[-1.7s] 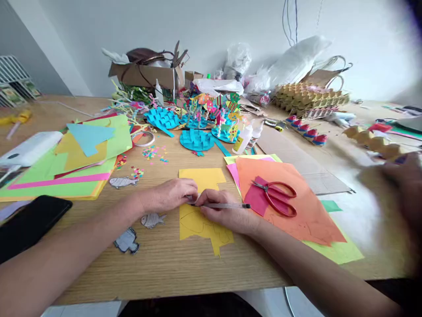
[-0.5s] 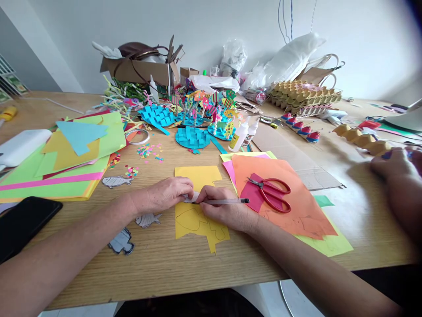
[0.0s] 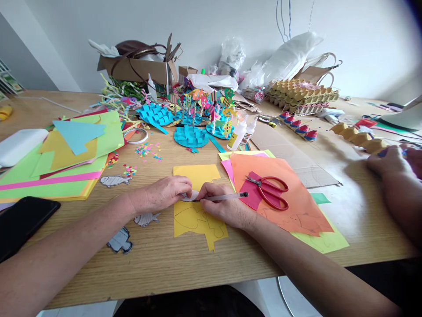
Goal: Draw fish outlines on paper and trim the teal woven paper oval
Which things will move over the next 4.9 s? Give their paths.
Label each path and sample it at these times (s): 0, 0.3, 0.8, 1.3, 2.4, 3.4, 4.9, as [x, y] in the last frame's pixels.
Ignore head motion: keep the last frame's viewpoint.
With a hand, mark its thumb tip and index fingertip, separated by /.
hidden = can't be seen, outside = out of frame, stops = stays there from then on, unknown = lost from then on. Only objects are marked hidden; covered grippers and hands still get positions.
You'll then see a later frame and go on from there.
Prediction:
clear ballpoint pen with black cap: [221, 197] [220, 196] [221, 196] [221, 195] [219, 198] [229, 193] [224, 195]
right hand: [205, 202]/[200, 203] [205, 202]/[199, 202] [207, 201]/[202, 201] [206, 194]/[201, 186] [207, 188]/[201, 187] [208, 193]/[204, 195] [208, 199]/[204, 201]

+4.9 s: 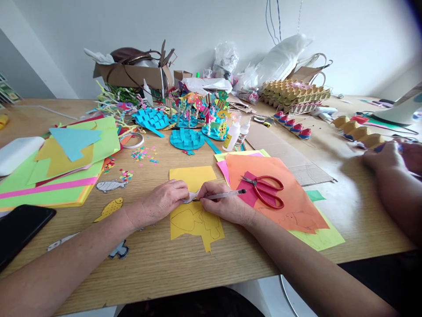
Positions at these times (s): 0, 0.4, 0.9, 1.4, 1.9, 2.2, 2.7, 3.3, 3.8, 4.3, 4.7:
clear ballpoint pen with black cap: [220, 195] [221, 191] [224, 187] [224, 190] [229, 186] [232, 184] [226, 190] [222, 191] [223, 192] [227, 187] [232, 184]
right hand: [204, 201]/[200, 202] [205, 197]/[203, 198] [208, 195]/[205, 195] [207, 198]/[204, 197] [209, 185]/[208, 185] [211, 184]/[209, 184] [209, 197]/[206, 197] [207, 198]/[203, 198] [207, 197]/[203, 199] [211, 195]/[208, 195] [213, 188]/[211, 187]

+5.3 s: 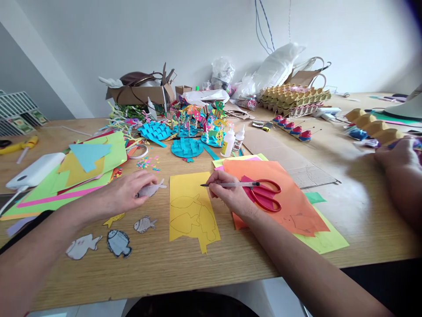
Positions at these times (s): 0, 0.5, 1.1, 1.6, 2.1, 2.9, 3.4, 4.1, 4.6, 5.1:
clear ballpoint pen with black cap: [230, 185] [229, 186] [228, 186] [237, 184] [231, 188] [255, 190] [233, 235] [222, 225] [217, 214] [199, 207]
slim white paper fish template: [150, 189] [98, 217] [79, 244] stops
left hand: [147, 193]/[156, 187] [92, 222]/[109, 212] [66, 249]/[94, 234] [147, 251]/[169, 238] unknown
right hand: [211, 187]/[209, 185] [209, 188]/[207, 188] [208, 188]/[207, 188] [216, 179]/[214, 179] [213, 177]/[209, 181] [229, 180]/[226, 179] [223, 219]/[218, 210] [215, 213]/[212, 203] [203, 200]/[197, 196] [187, 200]/[183, 202]

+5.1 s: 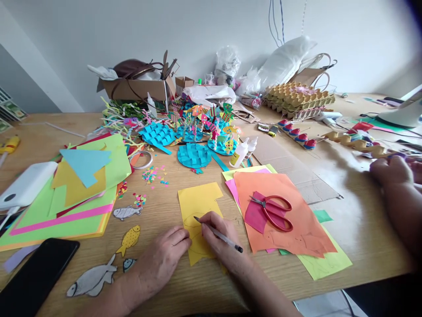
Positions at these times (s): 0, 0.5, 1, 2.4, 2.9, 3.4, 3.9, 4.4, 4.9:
right hand: [204, 225]/[200, 227] [200, 227]/[195, 227] [200, 226]/[195, 227] [207, 233]/[201, 235] [201, 226]/[196, 227] [202, 227]/[197, 229] [206, 232]/[201, 234] [201, 226]/[196, 226] [206, 232]/[201, 234]

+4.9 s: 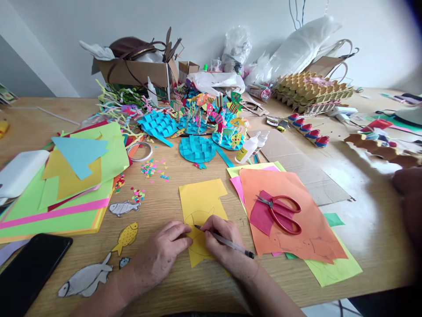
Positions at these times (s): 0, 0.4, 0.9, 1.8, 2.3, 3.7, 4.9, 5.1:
right hand: [209, 233]/[204, 236] [209, 232]/[204, 234] [205, 227]/[200, 228] [204, 227]/[199, 227] [209, 231]/[203, 234] [203, 233]/[197, 233] stops

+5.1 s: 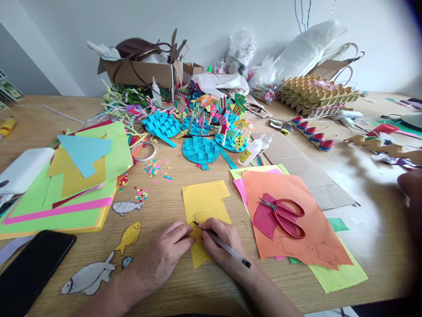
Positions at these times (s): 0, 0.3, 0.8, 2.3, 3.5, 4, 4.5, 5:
clear ballpoint pen with black cap: [222, 244] [221, 244] [221, 245] [221, 244] [227, 241] [257, 275] [236, 268] [234, 273]
yellow paper sheet with fish outlines: [206, 218] [206, 218] [206, 218] [206, 218] [206, 218] [210, 226] stops
left hand: [186, 241]/[197, 241] [186, 241]/[197, 242] [187, 242]/[197, 242] [185, 240]/[197, 241] [183, 242]/[197, 242] [180, 243]/[197, 244] [196, 272]/[199, 276] [197, 276]/[203, 274]
right hand: [206, 233]/[200, 235] [206, 233]/[200, 235] [205, 233]/[199, 235] [206, 233]/[199, 235] [209, 230]/[204, 231] [230, 251]/[225, 252] [215, 253]/[210, 258] [213, 255]/[207, 258]

